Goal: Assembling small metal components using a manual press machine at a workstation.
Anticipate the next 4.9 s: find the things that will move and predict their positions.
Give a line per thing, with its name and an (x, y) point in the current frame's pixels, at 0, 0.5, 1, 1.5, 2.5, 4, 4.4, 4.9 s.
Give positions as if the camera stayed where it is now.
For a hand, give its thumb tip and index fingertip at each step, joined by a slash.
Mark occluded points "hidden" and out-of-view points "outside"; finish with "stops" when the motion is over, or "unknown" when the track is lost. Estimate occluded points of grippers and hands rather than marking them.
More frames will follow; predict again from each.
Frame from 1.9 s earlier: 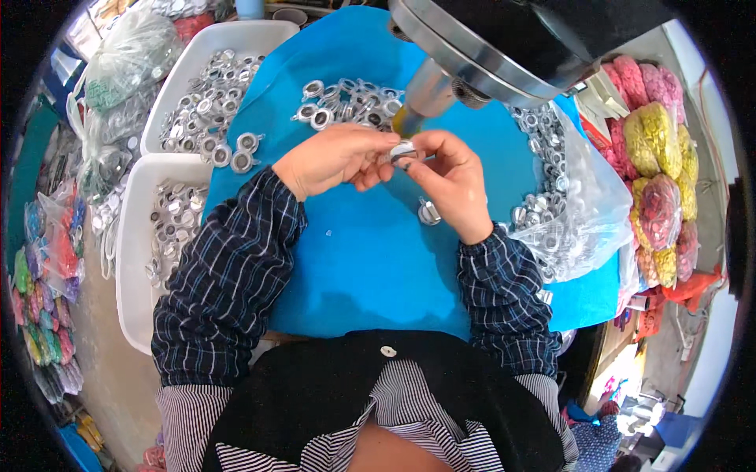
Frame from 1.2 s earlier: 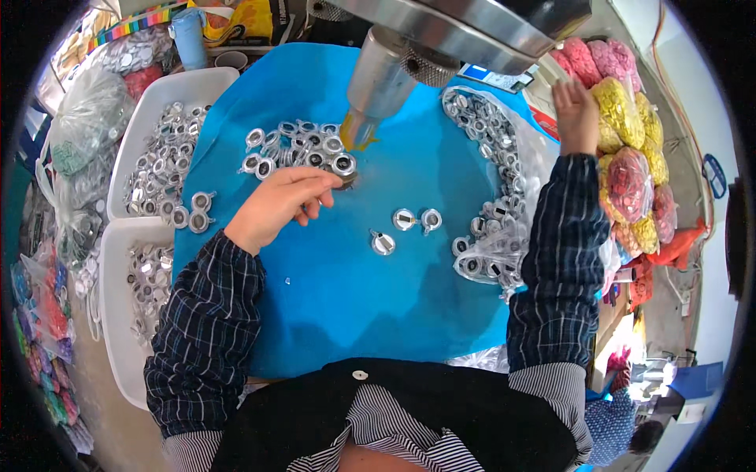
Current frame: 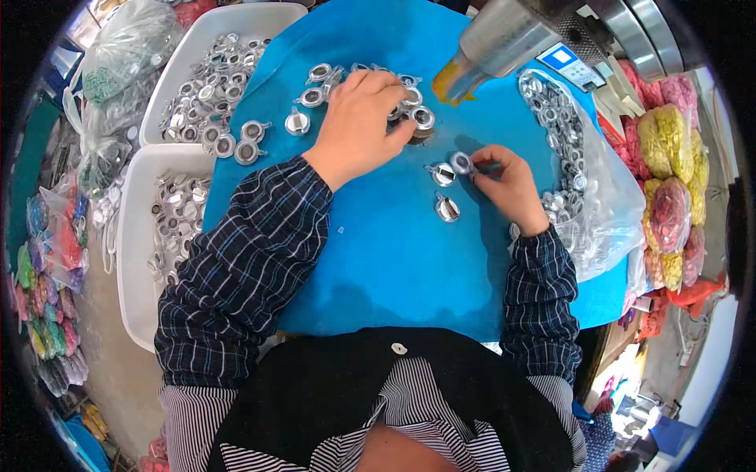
clear plastic bag: (587, 183) (587, 183) (587, 183) (587, 183) (587, 183) (595, 206) (586, 203) (586, 203)
round silver component: (422, 118) (422, 118) (393, 92) hidden hidden hidden hidden hidden
round silver component: (461, 163) (457, 129) (425, 119) (417, 109) hidden hidden hidden hidden
round silver component: (443, 175) (443, 175) (441, 174) (452, 125) hidden hidden hidden hidden
round silver component: (448, 210) (448, 210) (448, 210) (448, 210) (450, 146) (419, 118) stops
left hand: (408, 125)/(408, 98) (420, 128)/(415, 99) (398, 106)/(390, 85) (413, 121)/(408, 99) (394, 110)/(394, 88) (285, 230)/(287, 222) (311, 158)/(316, 83) (354, 138)/(371, 99)
right hand: (473, 182)/(467, 156) (454, 133)/(474, 105) (436, 165)/(448, 141) (463, 135)/(467, 118) (462, 151)/(471, 138) (532, 263)/(536, 244) (570, 283)/(576, 271) (585, 292)/(588, 287)

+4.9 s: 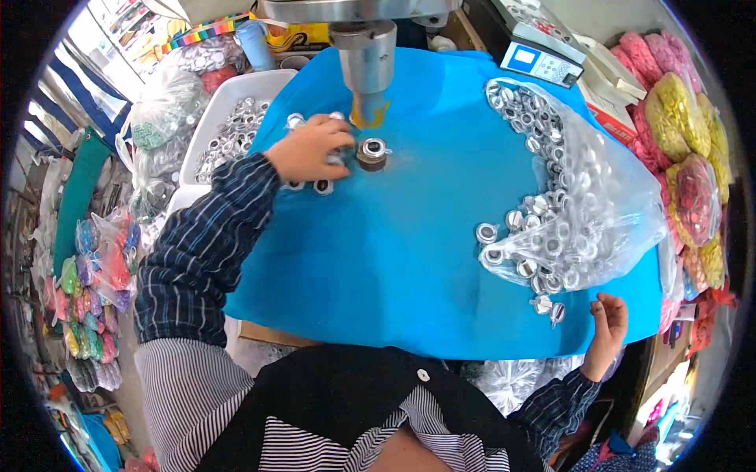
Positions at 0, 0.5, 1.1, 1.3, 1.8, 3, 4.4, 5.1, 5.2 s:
clear plastic bag: (581, 195) (581, 195) (581, 195) (576, 211) (565, 189) (551, 213) (651, 117) (649, 202) (650, 205)
left hand: (338, 175)/(351, 141) (347, 156)/(353, 130) (436, 236)/(444, 224) (526, 352)/(553, 340) (500, 258)/(510, 258) (543, 151)/(543, 138) (499, 294)/(516, 279) (564, 231)/(564, 229) (561, 224)/(565, 222)
right hand: (599, 304)/(603, 297) (595, 281)/(598, 274) (644, 258)/(642, 261) (645, 224)/(645, 243) (611, 161)/(614, 157) (576, 131)/(571, 99) unknown

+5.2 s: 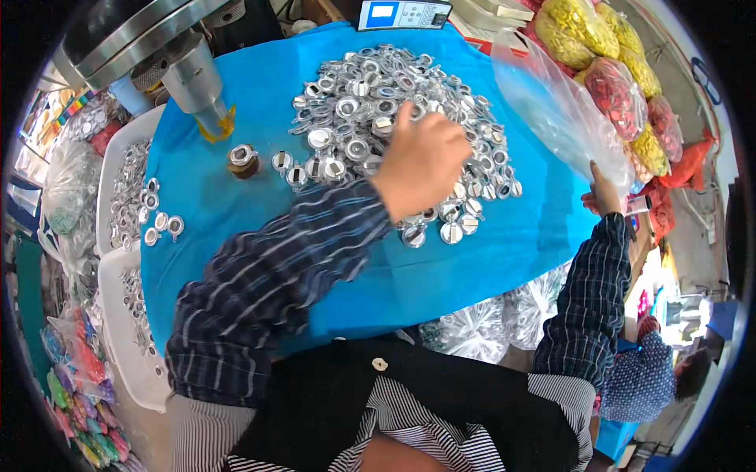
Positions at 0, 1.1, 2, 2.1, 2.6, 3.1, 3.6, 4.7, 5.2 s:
clear plastic bag: (561, 116) (515, 102) stops
round silver component: (241, 155) (241, 155) (219, 147) (218, 146) hidden hidden hidden hidden hidden
round silver component: hidden hidden (256, 150) (257, 150) (245, 147) (234, 144) hidden hidden hidden
round silver component: hidden hidden hidden hidden (290, 136) (263, 149) (259, 148) hidden hidden
round silver component: hidden hidden hidden hidden hidden hidden (270, 143) (251, 150) (222, 146)
round silver component: hidden hidden hidden hidden hidden hidden hidden (286, 132) (252, 157)
left hand: (455, 161)/(459, 158) (144, 191)/(136, 179) (224, 153)/(216, 145) (224, 153)/(216, 144) (244, 161)/(235, 143) (232, 153)/(225, 144) (247, 159)/(240, 144) (249, 159)/(241, 143) (228, 151)/(220, 141)
right hand: (593, 161)/(588, 186) (317, 137)/(316, 132) (258, 156)/(261, 118) (275, 156)/(275, 129) (284, 148)/(288, 131) (281, 166)/(288, 147) (272, 152)/(274, 135) (294, 138)/(295, 127) (303, 166)/(303, 151)

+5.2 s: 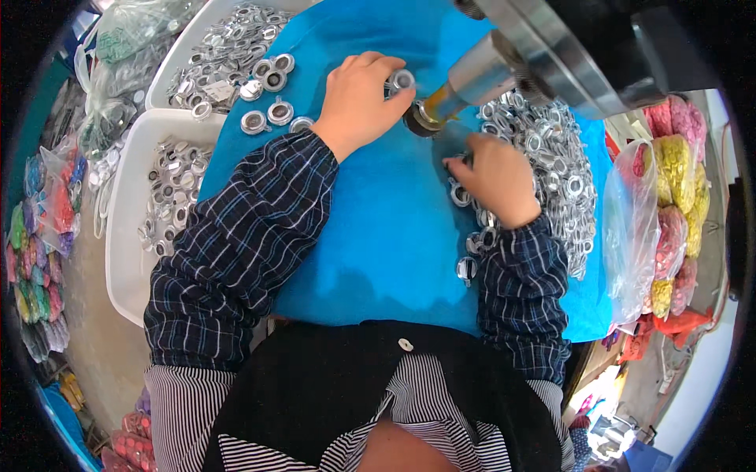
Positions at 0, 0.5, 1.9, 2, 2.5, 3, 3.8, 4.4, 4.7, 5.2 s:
round silver component: (428, 114) (416, 93) hidden hidden hidden hidden hidden hidden hidden hidden
round silver component: hidden hidden (484, 151) (479, 147) (432, 110) (422, 100) (406, 85) hidden hidden hidden
round silver component: hidden hidden hidden hidden hidden (472, 164) (436, 112) (435, 110) (410, 85) hidden
round silver component: hidden hidden hidden hidden hidden hidden hidden (462, 144) (439, 111) (432, 114)
left hand: (408, 92)/(399, 73) (419, 102)/(412, 85) (407, 94)/(401, 73) (406, 95)/(402, 74) (400, 89)/(399, 83) (404, 96)/(403, 87) (409, 95)/(403, 75) (428, 113)/(426, 91) (413, 96)/(405, 79) (407, 94)/(400, 75)
right hand: (463, 157)/(471, 143) (446, 127)/(455, 106) (484, 160)/(486, 125) (478, 160)/(483, 125) (434, 120)/(463, 85) (471, 169)/(470, 151) (455, 118)/(462, 116) (463, 150)/(467, 141) (441, 129)/(449, 113) (482, 144)/(484, 121)

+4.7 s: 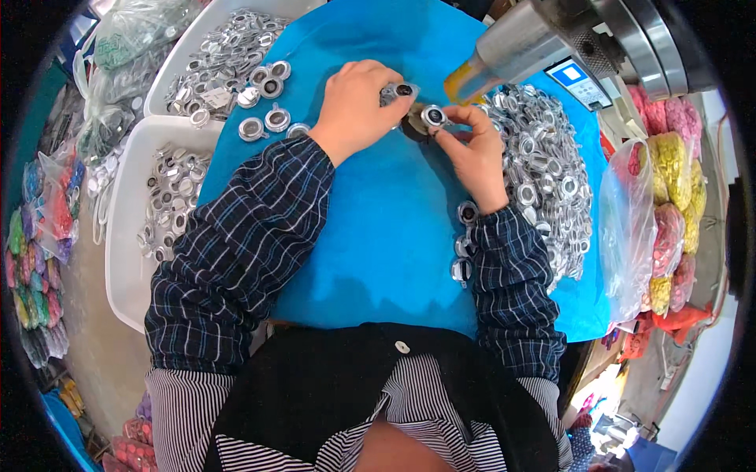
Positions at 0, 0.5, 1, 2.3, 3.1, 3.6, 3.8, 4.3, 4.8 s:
round silver component: hidden (471, 135) (451, 122) (400, 89) hidden hidden hidden hidden hidden
round silver component: hidden hidden hidden (451, 127) (428, 117) (428, 114) hidden hidden hidden
round silver component: hidden hidden hidden hidden hidden (465, 121) (436, 116) (428, 115) hidden
left hand: (407, 101)/(400, 85) (402, 100)/(394, 80) (422, 117)/(418, 96) (402, 98)/(393, 79) (398, 93)/(391, 75) (414, 116)/(416, 99) (403, 100)/(401, 87) (420, 114)/(422, 100) (407, 100)/(407, 91)
right hand: (435, 133)/(443, 117) (477, 147)/(478, 125) (448, 130)/(464, 121) (452, 125)/(464, 93) (457, 142)/(463, 126) (468, 124)/(469, 116) (446, 120)/(449, 119) (467, 154)/(468, 134) (468, 151)/(473, 136)

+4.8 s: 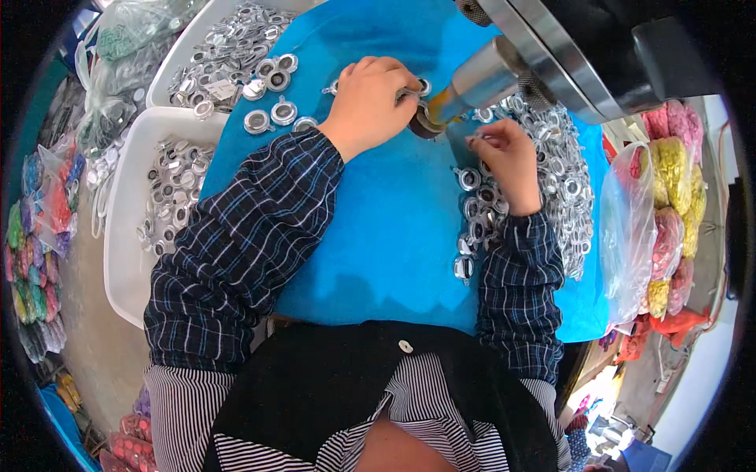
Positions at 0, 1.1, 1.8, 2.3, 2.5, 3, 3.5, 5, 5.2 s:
round silver component: (477, 142) (436, 114) hidden hidden hidden hidden hidden hidden hidden
round silver component: hidden (462, 122) (444, 115) (430, 110) (430, 110) (402, 87) hidden hidden hidden
round silver component: hidden hidden (481, 122) (463, 135) (461, 125) (433, 112) hidden hidden hidden
round silver component: hidden hidden hidden hidden hidden hidden hidden (460, 172) (460, 148)
left hand: (415, 97)/(415, 88) (426, 116)/(426, 93) (443, 83)/(449, 78) (339, 92)/(338, 85) (380, 99)/(377, 83) (404, 99)/(395, 80) (422, 116)/(418, 91) (411, 97)/(404, 79) (423, 111)/(419, 87)
right hand: (473, 149)/(479, 135) (455, 134)/(480, 101) (477, 131)/(478, 111) (458, 139)/(473, 121) (455, 132)/(474, 113) (434, 125)/(455, 95) (458, 140)/(469, 119) (463, 183)/(464, 157) (456, 164)/(464, 140)

